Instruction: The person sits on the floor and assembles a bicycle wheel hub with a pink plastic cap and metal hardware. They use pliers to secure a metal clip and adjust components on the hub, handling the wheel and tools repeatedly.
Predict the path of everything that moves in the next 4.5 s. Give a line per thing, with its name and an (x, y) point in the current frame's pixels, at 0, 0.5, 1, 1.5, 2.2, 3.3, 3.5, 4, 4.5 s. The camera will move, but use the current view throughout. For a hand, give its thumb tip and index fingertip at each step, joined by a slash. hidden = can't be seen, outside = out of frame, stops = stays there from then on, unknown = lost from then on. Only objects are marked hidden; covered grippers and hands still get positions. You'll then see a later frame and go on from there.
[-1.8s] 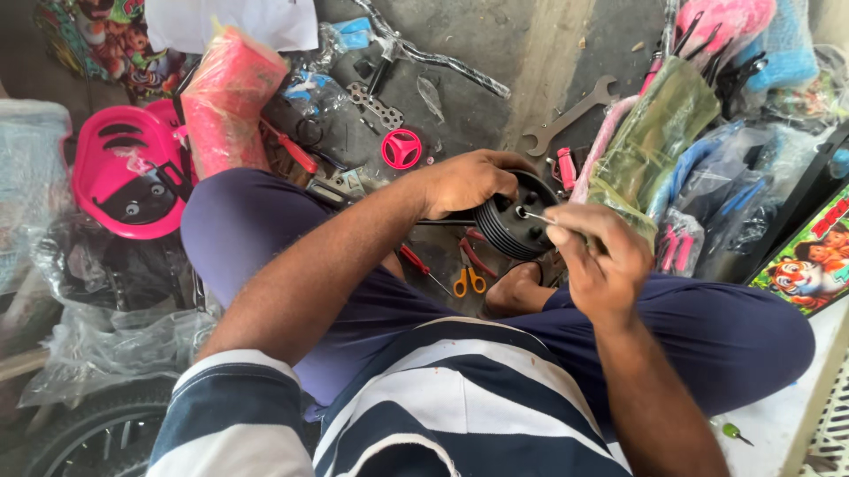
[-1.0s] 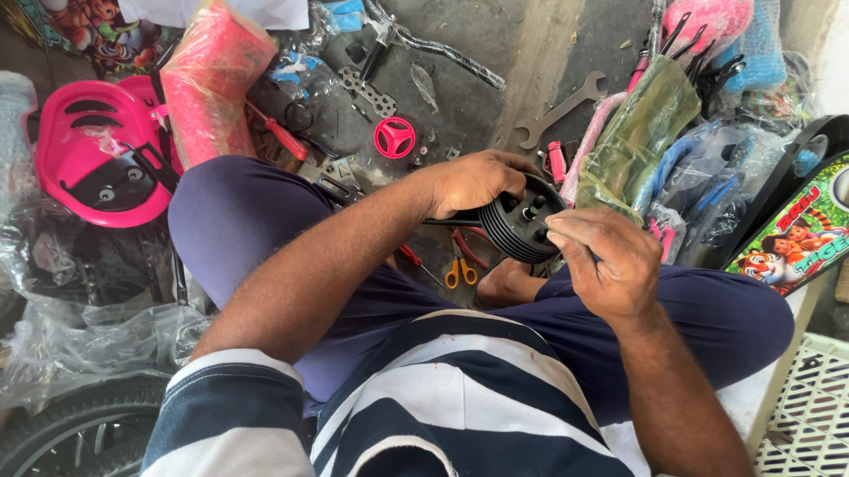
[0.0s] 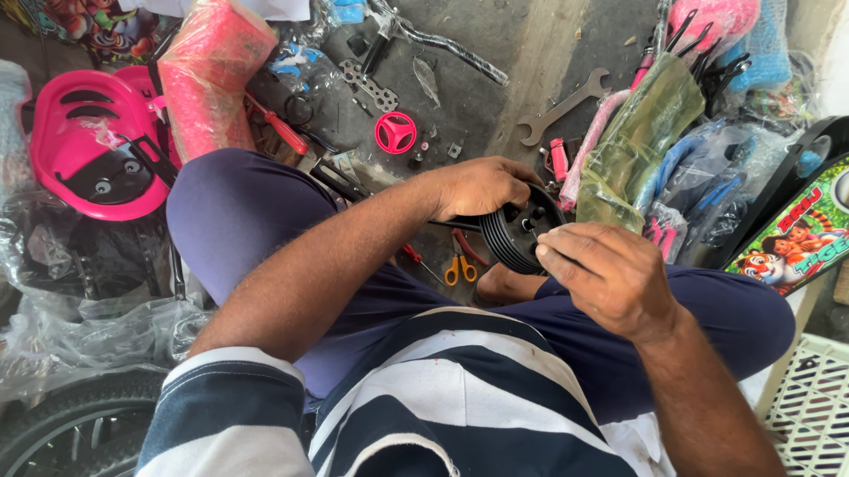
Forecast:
black plastic wheel with metal bracket: (520, 228) (527, 222) (545, 214) (543, 208) (538, 214) (536, 208) (532, 206) (524, 150) (504, 118)
pliers with pink-red handles: (466, 245) (466, 245) (466, 245) (466, 245) (466, 245) (466, 245) (466, 245) (466, 245) (444, 246)
left hand: (526, 201)/(544, 199) (527, 202)/(544, 180) (540, 201)/(555, 164) (534, 233)/(542, 153) (528, 241)/(537, 162) (531, 217)/(541, 165) (529, 207)/(535, 162) (515, 145)/(523, 92) (495, 118)/(501, 57)
right hand: (554, 259)/(543, 248) (547, 268)/(544, 250) (546, 254)/(550, 244) (545, 229)/(556, 225) (544, 232)/(550, 226) (536, 235)/(554, 224) (536, 229)/(555, 218) (534, 180)/(541, 170) (442, 258)/(454, 249)

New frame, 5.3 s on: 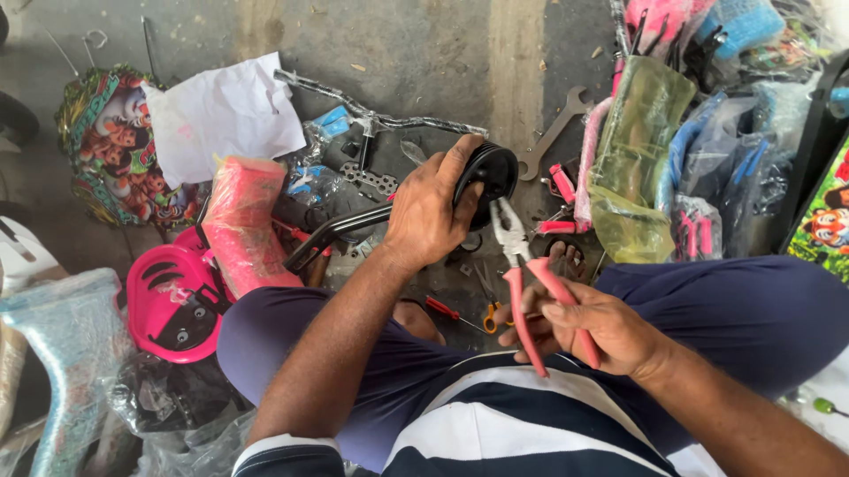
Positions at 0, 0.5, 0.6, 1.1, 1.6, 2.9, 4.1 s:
black plastic wheel with metal bracket: (486, 182) (494, 190) (494, 192) (500, 210) (485, 189) (490, 172) (496, 181)
pliers with pink-red handles: (528, 272) (535, 271) (536, 270) (553, 260) (569, 245) (551, 234) (561, 220)
left hand: (477, 190)/(476, 133) (485, 205)/(494, 147) (484, 210)/(496, 150) (481, 222)/(506, 170) (477, 193)/(471, 141) (478, 175)/(463, 128) (481, 190)/(478, 142)
right hand: (553, 305)/(518, 295) (563, 281)/(539, 299) (565, 283)/(531, 289) (552, 302)/(554, 277) (567, 286)/(557, 273) (543, 297)/(540, 235) (562, 286)/(549, 229)

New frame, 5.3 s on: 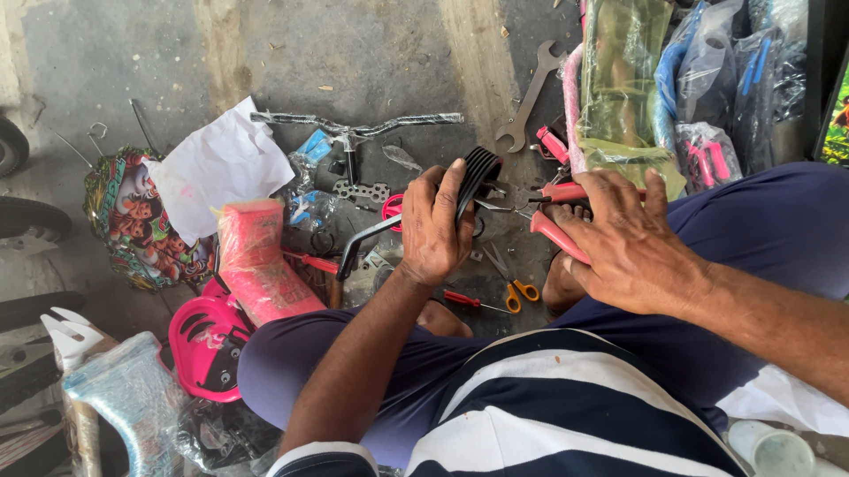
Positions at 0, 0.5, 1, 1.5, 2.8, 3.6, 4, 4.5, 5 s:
pliers with pink-red handles: (541, 209) (539, 213) (542, 211) (535, 209) (532, 204) (534, 196) (529, 197) (530, 202) (528, 204)
left hand: (468, 202)/(455, 158) (467, 208)/(457, 159) (451, 185)/(427, 146) (460, 190)/(435, 145) (459, 204)/(444, 150) (449, 193)/(422, 146) (454, 204)/(433, 148) (453, 207)/(440, 150) (451, 210)/(439, 152)
right hand: (574, 267)/(551, 214) (583, 259)/(549, 220) (577, 261)/(544, 213) (570, 262)/(552, 209) (579, 256)/(548, 212) (579, 241)/(564, 202) (568, 241)/(545, 192) (563, 254)/(549, 208) (569, 253)/(542, 208)

